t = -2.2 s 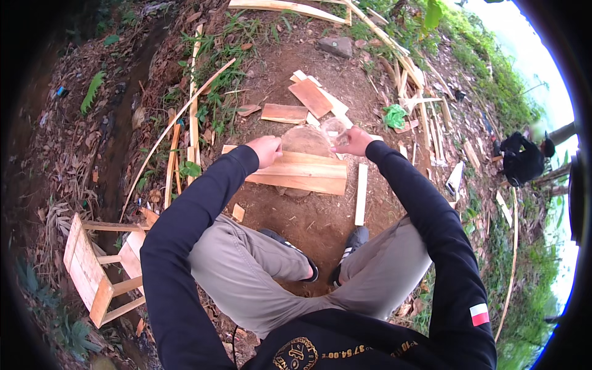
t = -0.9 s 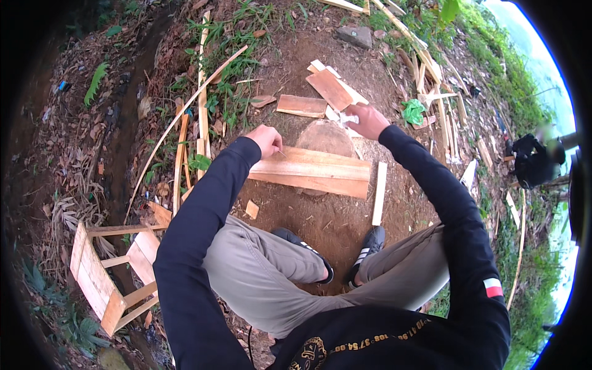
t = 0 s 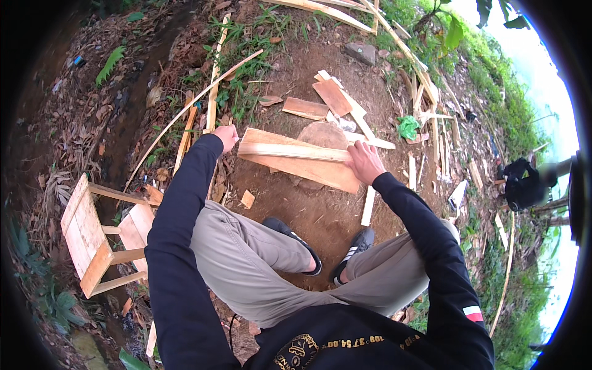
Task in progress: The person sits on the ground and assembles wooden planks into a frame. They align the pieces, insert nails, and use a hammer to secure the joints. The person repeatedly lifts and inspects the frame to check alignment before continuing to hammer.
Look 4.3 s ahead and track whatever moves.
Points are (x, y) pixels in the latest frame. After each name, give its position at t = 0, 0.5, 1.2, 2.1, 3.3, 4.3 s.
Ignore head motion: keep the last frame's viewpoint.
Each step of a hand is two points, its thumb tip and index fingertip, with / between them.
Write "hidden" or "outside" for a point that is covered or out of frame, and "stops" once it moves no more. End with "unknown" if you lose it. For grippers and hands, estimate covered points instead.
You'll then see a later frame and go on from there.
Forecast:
narrow wooden strip: (296, 152) (293, 132) (326, 123) (325, 120) (320, 126) (296, 147)
left hand: (236, 138)/(232, 138) (234, 132)/(230, 133) (234, 131)/(230, 132) (222, 134)/(222, 136) (231, 147)/(227, 147) (236, 134)/(229, 130)
right hand: (347, 163)/(352, 150) (347, 144)/(349, 139) (351, 134)/(355, 148) (345, 130)/(350, 144) (354, 137)/(364, 151) (344, 170)/(348, 154)

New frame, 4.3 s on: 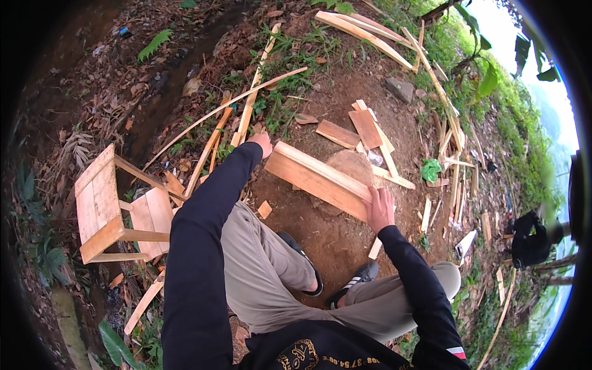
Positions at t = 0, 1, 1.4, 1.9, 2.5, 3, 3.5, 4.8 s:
wide wooden plank: (316, 185) (316, 185) (316, 185) (324, 188) (326, 186) (345, 167) (340, 163) (364, 149)
narrow wooden strip: (324, 170) (331, 174) (329, 173) (332, 174) (334, 173) (352, 156) (346, 146) (365, 142)
metal nail: hidden hidden hidden hidden hidden (287, 109) (260, 74) (209, 45)
left hand: (269, 145)/(263, 140) (281, 139)/(276, 143) (280, 139)/(276, 142) (284, 136)/(279, 137) (288, 139)/(283, 140) (290, 109)/(288, 110) (264, 78)/(262, 78) (224, 44)/(225, 44)
right hand: (364, 202)/(371, 187) (375, 211)/(386, 199) (374, 208)/(384, 200) (373, 209)/(385, 201) (382, 202)/(383, 205) (404, 201)/(408, 198) (409, 201)/(415, 194) (429, 219)/(440, 212)

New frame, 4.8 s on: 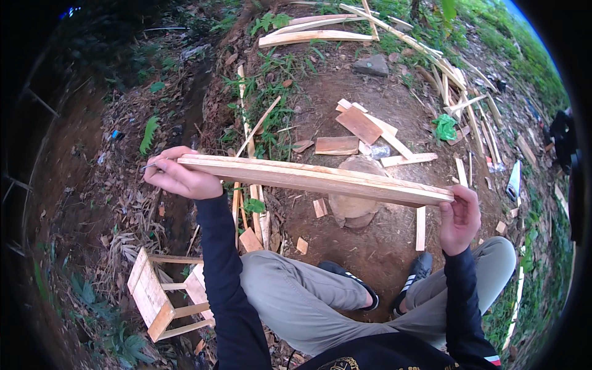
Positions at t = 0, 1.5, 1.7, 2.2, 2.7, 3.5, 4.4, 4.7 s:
wide wooden plank: (313, 184) (348, 216) (349, 225) (339, 231) (334, 258) (329, 264) (366, 197) (368, 201)
narrow wooden strip: (313, 174) (345, 224) (343, 239) (336, 237) (372, 225) (362, 228) (365, 204) (364, 206)
metal nail: (149, 166) (179, 182) (198, 215) (194, 215) (279, 132) (274, 147) (246, 192) (256, 169)
left hand: (157, 160)/(161, 155) (192, 184)/(197, 167) (208, 212)/(204, 190) (226, 195)/(218, 174) (286, 145)/(289, 151) (281, 162)/(284, 160) (267, 187)/(251, 173) (275, 166)/(267, 155)
right hand: (443, 202)/(452, 187) (383, 246)/(366, 237) (378, 250)/(364, 243) (374, 255)/(367, 236) (395, 249)/(392, 210) (392, 253)/(391, 216) (402, 240)/(394, 218) (397, 242)/(388, 221)

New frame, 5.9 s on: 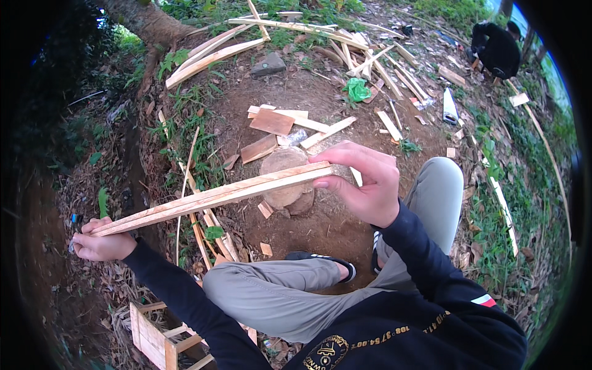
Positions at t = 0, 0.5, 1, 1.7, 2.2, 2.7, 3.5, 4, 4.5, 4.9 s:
wide wooden plank: (215, 194) (231, 213) (237, 221) (238, 225) (237, 216) (287, 200) (269, 199) (271, 196) (272, 192) (234, 210)
narrow wooden strip: (215, 203) (231, 197) (233, 200) (234, 207) (234, 196) (286, 184) (263, 183) (262, 183) (263, 182) (228, 198)
metal nail: (72, 246) (84, 218) (96, 194) (96, 193) (103, 186) hidden hidden hidden hidden hidden
left hand: (75, 236)/(77, 231) (90, 204)/(94, 202) (101, 191)/(104, 191) (102, 190)/(107, 190) (112, 183)/(115, 184) (216, 166)/(212, 170) (204, 201)/(203, 206) (207, 204)/(204, 209) (215, 153)/(212, 154) unknown
right hand: (316, 183)/(317, 157) (325, 186)/(330, 156) (326, 213)/(329, 175) (328, 227)/(332, 180) (325, 207)/(325, 169) (335, 188)/(334, 188) (304, 167)/(309, 160) (306, 161)/(304, 150) (307, 158)/(302, 148) (308, 153)/(309, 146)

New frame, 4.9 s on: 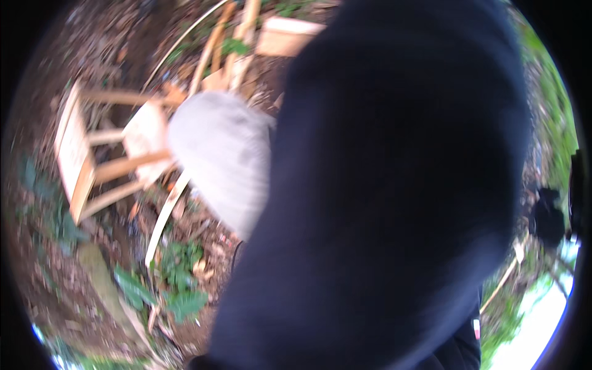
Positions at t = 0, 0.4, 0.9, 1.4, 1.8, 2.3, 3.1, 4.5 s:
wide wooden plank: (287, 42) (347, 60) (338, 59) (333, 53) (335, 33) (377, 3) (351, 30) (366, 74)
narrow wooden strip: (294, 26) (354, 43) (343, 40) (337, 37) (337, 27) (343, 26) (353, 26) (371, 57)
right hand: (414, 77)/(418, 73) (411, 77)/(419, 73) (415, 75)/(409, 66) (371, 86)/(394, 55) (402, 67)/(396, 50) (427, 64)/(422, 56) (430, 80)/(423, 60) (430, 79)/(430, 82)

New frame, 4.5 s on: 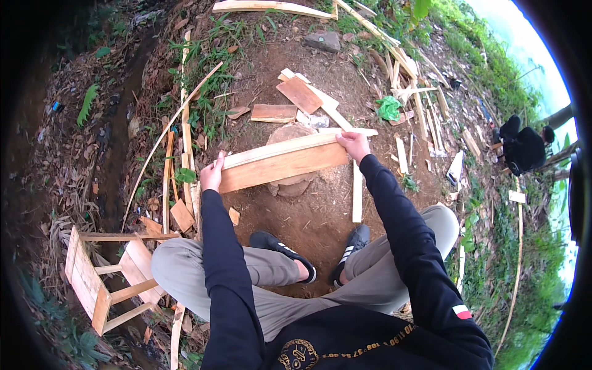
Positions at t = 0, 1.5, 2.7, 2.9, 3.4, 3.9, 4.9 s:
wide wooden plank: (282, 166) (266, 168) (256, 170) stops
narrow wooden strip: (280, 149) (264, 151) (253, 153) stops
left hand: (222, 153)/(222, 165) (197, 154)/(185, 161) (302, 136)/(295, 138) (301, 140)/(296, 140) (305, 138)/(302, 136) stops
right hand: (338, 135)/(340, 136) (309, 147)/(312, 139) stops

